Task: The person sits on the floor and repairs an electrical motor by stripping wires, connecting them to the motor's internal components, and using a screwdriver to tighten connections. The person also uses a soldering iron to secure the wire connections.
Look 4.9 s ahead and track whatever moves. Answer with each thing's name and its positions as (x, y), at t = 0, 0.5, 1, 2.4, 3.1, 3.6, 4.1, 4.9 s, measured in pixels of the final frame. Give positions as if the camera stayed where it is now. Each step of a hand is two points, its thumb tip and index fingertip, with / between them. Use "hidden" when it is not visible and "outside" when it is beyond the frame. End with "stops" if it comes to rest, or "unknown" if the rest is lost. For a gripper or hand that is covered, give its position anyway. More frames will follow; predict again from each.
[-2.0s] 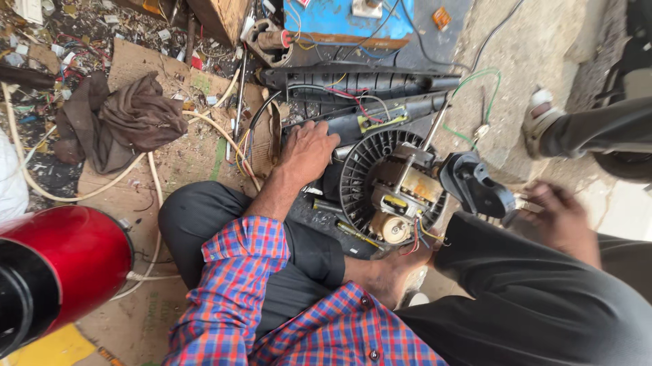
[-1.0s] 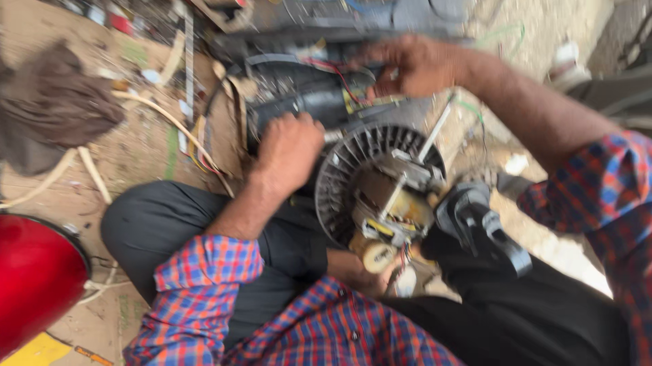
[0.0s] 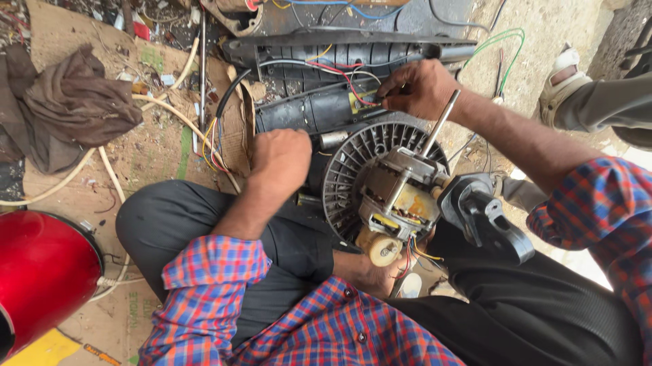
white cylindrical capacitor: hidden (292, 66) (307, 103) (301, 106) (294, 116) (274, 123) (259, 116) (353, 334)
left hand: (295, 154)/(295, 149) (306, 88)/(292, 59) (301, 111)/(293, 93) (299, 100)/(304, 95) (296, 97)/(294, 91) (289, 71)/(287, 68) (284, 61)/(275, 61) (381, 309)/(379, 304)
right hand: (385, 105)/(380, 96) (379, 103)/(375, 95) (381, 97)/(379, 91) (555, 158)/(571, 127) (503, 322)/(526, 273) (490, 327)/(510, 278) (481, 335)/(500, 289) (391, 321)/(398, 313)

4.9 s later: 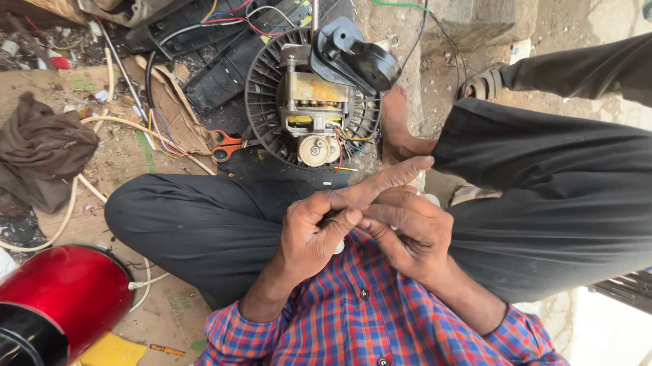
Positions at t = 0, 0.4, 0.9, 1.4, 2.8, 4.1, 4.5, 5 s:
left hand: (357, 214)/(357, 211) (347, 208)/(341, 205) (352, 172)/(350, 164) (353, 168)/(351, 158) (354, 167)/(352, 157) (363, 164)/(358, 151) (359, 166)/(356, 159) (354, 167)/(355, 155)
right hand: (366, 219)/(368, 207) (372, 197)/(371, 197) (361, 162)/(363, 156) (364, 163)/(369, 154) (370, 167)/(373, 157) (360, 145)/(357, 138) (365, 171)/(367, 160) (366, 159)/(367, 155)

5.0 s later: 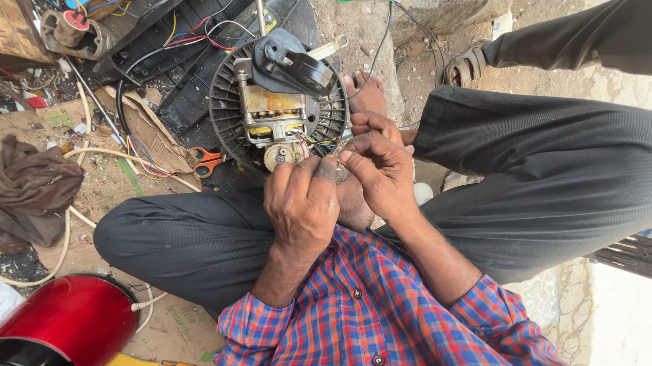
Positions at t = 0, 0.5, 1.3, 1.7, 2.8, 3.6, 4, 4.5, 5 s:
white cylindrical capacitor: hidden hidden hidden hidden hidden hidden (345, 179) (331, 130) (332, 130)
left hand: (331, 169)/(330, 157) (331, 153)/(325, 147) (329, 157)/(328, 139) (327, 161)/(327, 140) (332, 154)/(329, 135) (328, 146)/(324, 139) (327, 148)/(322, 141) (329, 152)/(325, 146) (335, 150)/(328, 143)
right hand: (344, 159)/(344, 155) (336, 152)/(338, 140) (336, 149)/(341, 138) (349, 148)/(343, 147) (344, 144)/(346, 137) (356, 145)/(352, 135) (338, 176)/(334, 150) (352, 149)/(352, 127) (347, 143)/(343, 143)

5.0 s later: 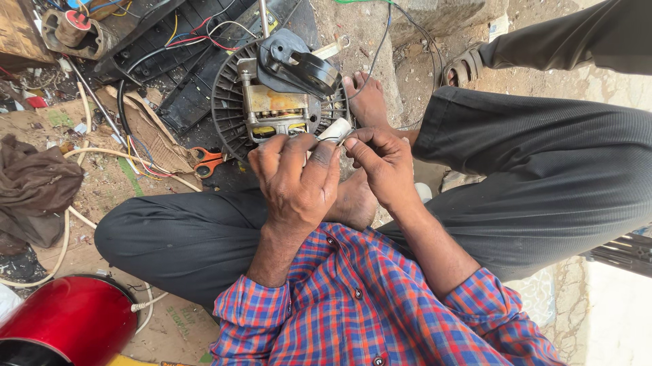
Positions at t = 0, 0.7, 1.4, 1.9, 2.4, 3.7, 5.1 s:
green and black test lead with plug: (387, 3) (387, 3) (387, 3) (387, 3) (387, 3) outside hidden
left hand: (338, 151)/(331, 143) (205, 209)/(183, 199) (135, 146)/(107, 137) (166, 149)/(128, 133) (144, 157)/(120, 153) (125, 106)/(99, 93) (94, 243)/(88, 202)
right hand: (349, 144)/(345, 144) (367, 181)/(364, 170) (387, 166)/(383, 155) (564, 97)/(576, 63) (372, 52)/(377, 36) outside outside

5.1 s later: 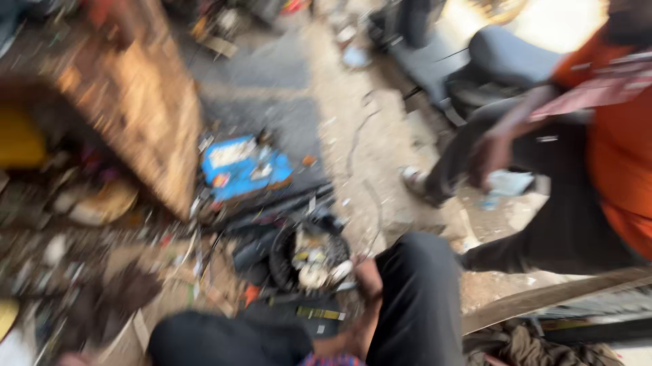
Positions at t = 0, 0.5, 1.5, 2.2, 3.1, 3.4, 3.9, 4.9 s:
green and black test lead with plug: hidden (231, 334) (470, 334) (449, 310) (377, 235) (390, 252) (372, 247) (310, 179)
left hand: (189, 314)/(191, 294) (63, 365)/outside (73, 358)/(63, 347) (64, 304)/(36, 293) (123, 286)/(86, 288) (123, 284)/(123, 272) (152, 288)/(149, 284) (178, 272)/(179, 271)
right hand: outside/(621, 199) (512, 155)/(519, 162) (446, 176)/(457, 172) (410, 178)/(418, 169) (392, 160)/(403, 153) (383, 156)/(391, 149) (359, 133)/(366, 127) (240, 145)/(244, 139)

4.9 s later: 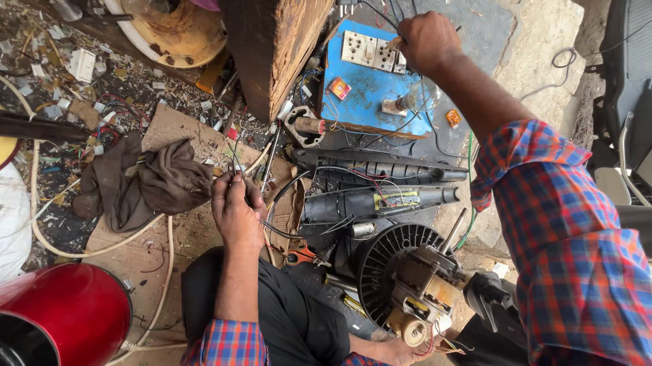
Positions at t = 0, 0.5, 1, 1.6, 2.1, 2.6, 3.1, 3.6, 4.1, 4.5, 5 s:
green and black test lead with plug: (471, 173) (468, 176) (469, 170) outside outside outside outside outside outside outside outside
left hand: (238, 177)/(239, 176) (241, 181)/(244, 179) (241, 163)/(240, 163) outside outside outside outside outside outside outside outside
right hand: (392, 41)/(402, 34) (383, 47)/(391, 36) (509, 77)/(524, 25) outside outside outside outside outside outside outside outside

